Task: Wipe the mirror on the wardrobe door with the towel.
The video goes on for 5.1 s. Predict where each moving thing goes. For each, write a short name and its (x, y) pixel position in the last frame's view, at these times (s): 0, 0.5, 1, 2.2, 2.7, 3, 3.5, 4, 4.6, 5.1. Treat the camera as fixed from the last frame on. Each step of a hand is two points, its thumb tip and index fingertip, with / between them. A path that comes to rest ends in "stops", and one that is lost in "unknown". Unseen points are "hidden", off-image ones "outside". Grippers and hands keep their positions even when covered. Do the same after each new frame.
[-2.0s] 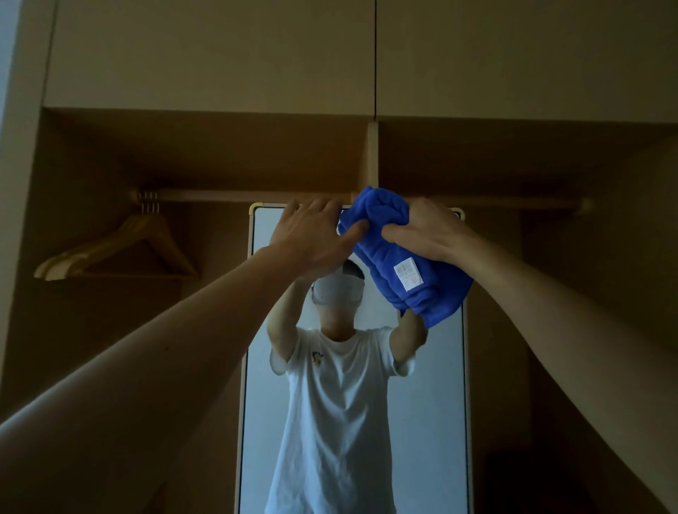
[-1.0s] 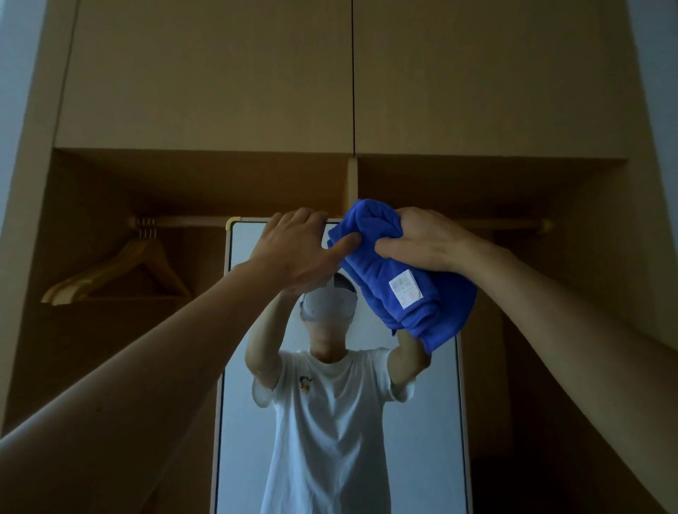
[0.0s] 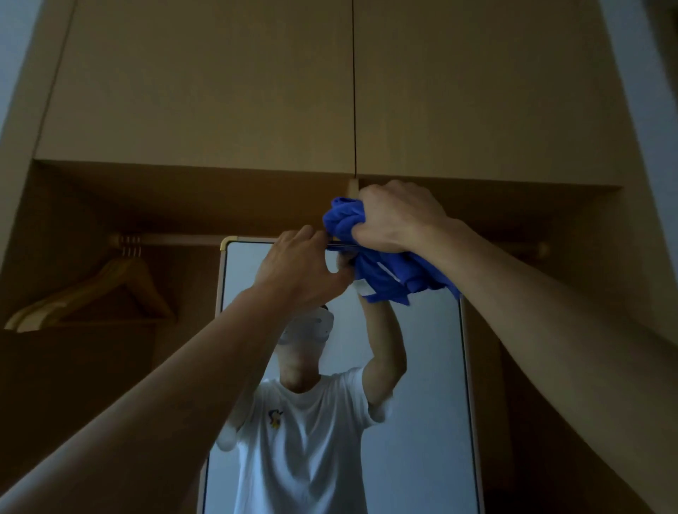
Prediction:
blue towel: (387, 242) (443, 251) (391, 245) (367, 243) (383, 244) (296, 239) (362, 240) (280, 242) (252, 286) (243, 270)
left hand: (352, 263)/(331, 251) (311, 254)/(292, 235) (306, 256)/(285, 238) (288, 257)/(272, 240) (257, 254)/(230, 216) (247, 259)/(235, 222) (229, 278)/(246, 263) (218, 294)/(214, 271) (190, 382)/(219, 381) (170, 420)/(215, 436)
right hand: (360, 225)/(370, 219) (413, 225)/(423, 221) (370, 220)/(373, 217) (338, 218)/(342, 218) (351, 219)/(357, 217) (263, 215)/(267, 215) (323, 220)/(327, 219) (248, 223)/(244, 215) (227, 300)/(221, 286) (204, 276)/(200, 263)

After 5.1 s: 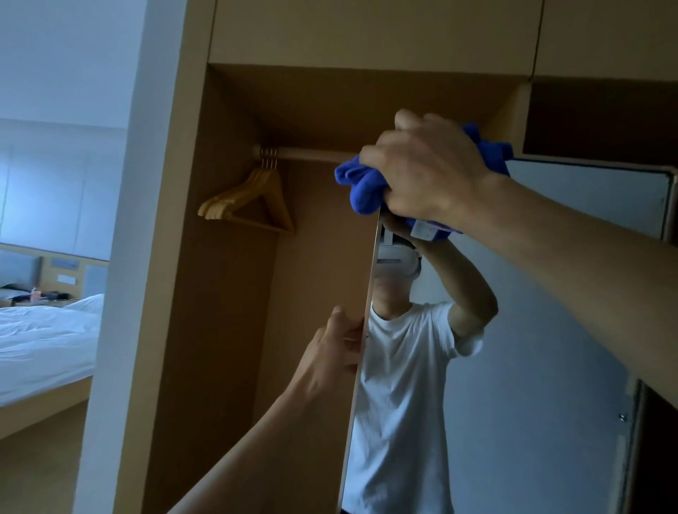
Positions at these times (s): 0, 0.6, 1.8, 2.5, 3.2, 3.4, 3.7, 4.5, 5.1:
blue towel: (418, 175) (412, 218) (407, 296) (399, 344) (394, 404) (388, 470) (386, 427) (377, 507) outside
left hand: (336, 305)/(373, 325) (316, 320)/(367, 341) (299, 373)/(356, 396) (289, 409)/(351, 438) (278, 436)/(338, 459) (280, 435)/(331, 460) (283, 446)/(335, 464) outside outside
right hand: (381, 177)/(376, 164) (374, 228)/(370, 217) (364, 302)/(355, 300) (357, 351)/(349, 350) (352, 413)/(344, 410) (329, 484)/(328, 473) (321, 440)/(322, 428) outside/(319, 510) outside

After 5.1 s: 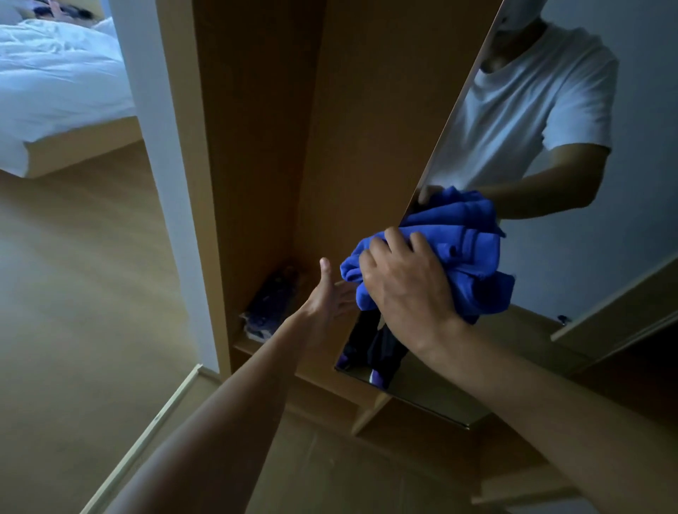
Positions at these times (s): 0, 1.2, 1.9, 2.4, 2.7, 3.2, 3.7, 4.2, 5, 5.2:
blue towel: (434, 267) (405, 313) (388, 341) (364, 370) (365, 371) (357, 384) (348, 402) (320, 437) (323, 409) (330, 406)
left hand: (323, 259)/(367, 279) (335, 310)/(351, 320) (325, 340)/(343, 341) (312, 338)/(334, 360) (310, 333)/(331, 354) (326, 330)/(341, 357) (328, 341)/(342, 357) (326, 353)/(341, 354) stops
right hand: (376, 276)/(375, 259) (355, 334)/(355, 306) (353, 348)/(347, 325) (341, 369)/(334, 353) (339, 369)/(335, 351) (331, 385)/(330, 371) (324, 408)/(323, 390) (330, 424)/(331, 420) (337, 395)/(324, 390) (346, 395)/(331, 386)

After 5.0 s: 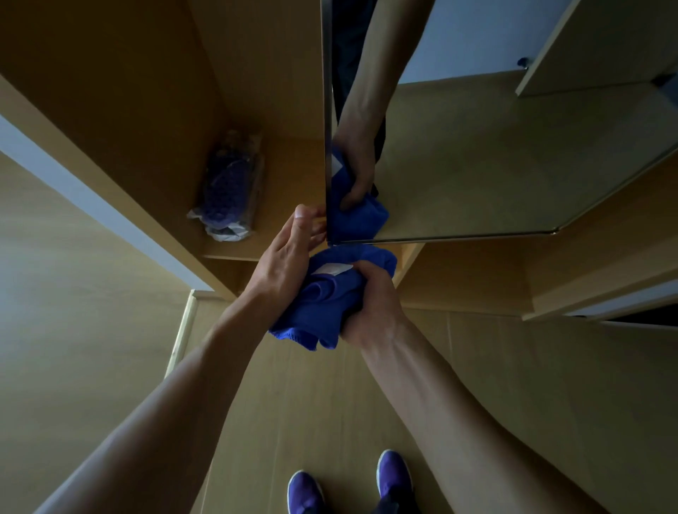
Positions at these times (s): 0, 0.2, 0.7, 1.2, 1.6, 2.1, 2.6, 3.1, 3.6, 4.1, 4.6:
blue towel: (331, 294) (341, 286) (346, 282) (382, 270) (373, 265) (377, 270) (410, 268) (466, 259) (488, 258) (477, 261) (479, 263)
left hand: (302, 202)/(330, 206) (305, 206)/(329, 207) (325, 236)/(328, 214) (326, 235)/(333, 221) (326, 227)/(331, 218) (330, 232)/(338, 215) (351, 244)/(348, 228) (363, 232)/(330, 212) (362, 242)/(340, 236) (400, 237)/(411, 231) (451, 233)/(446, 236)
right hand: (345, 268)/(322, 266) (359, 263)/(332, 258) (349, 268)/(345, 256) (399, 252)/(379, 240) (385, 250)/(370, 240) (383, 253)/(371, 246) (421, 255)/(426, 251) (479, 250)/(478, 240) (499, 248)/(495, 238) (489, 247)/(492, 241) (492, 249)/(482, 242)

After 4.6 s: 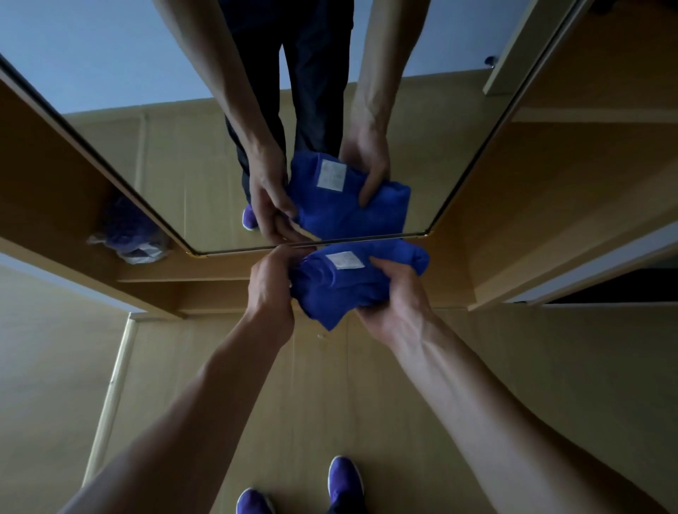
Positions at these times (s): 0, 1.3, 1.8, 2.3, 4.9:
blue towel: (352, 278) (502, 227) (510, 212) (519, 195) hidden
left hand: (310, 252)/(317, 252) (526, 197)/(528, 171) unknown
right hand: (362, 262)/(353, 256) (495, 204)/(491, 196) unknown

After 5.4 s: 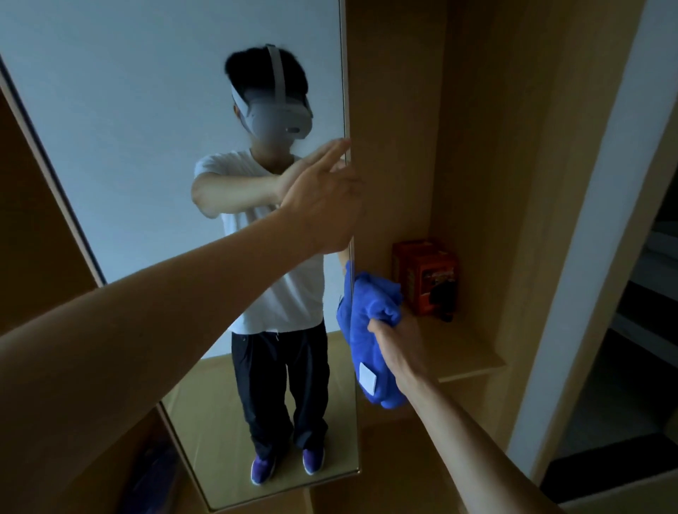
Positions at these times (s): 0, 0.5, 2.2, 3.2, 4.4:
blue towel: hidden hidden (381, 122) (382, 95) outside

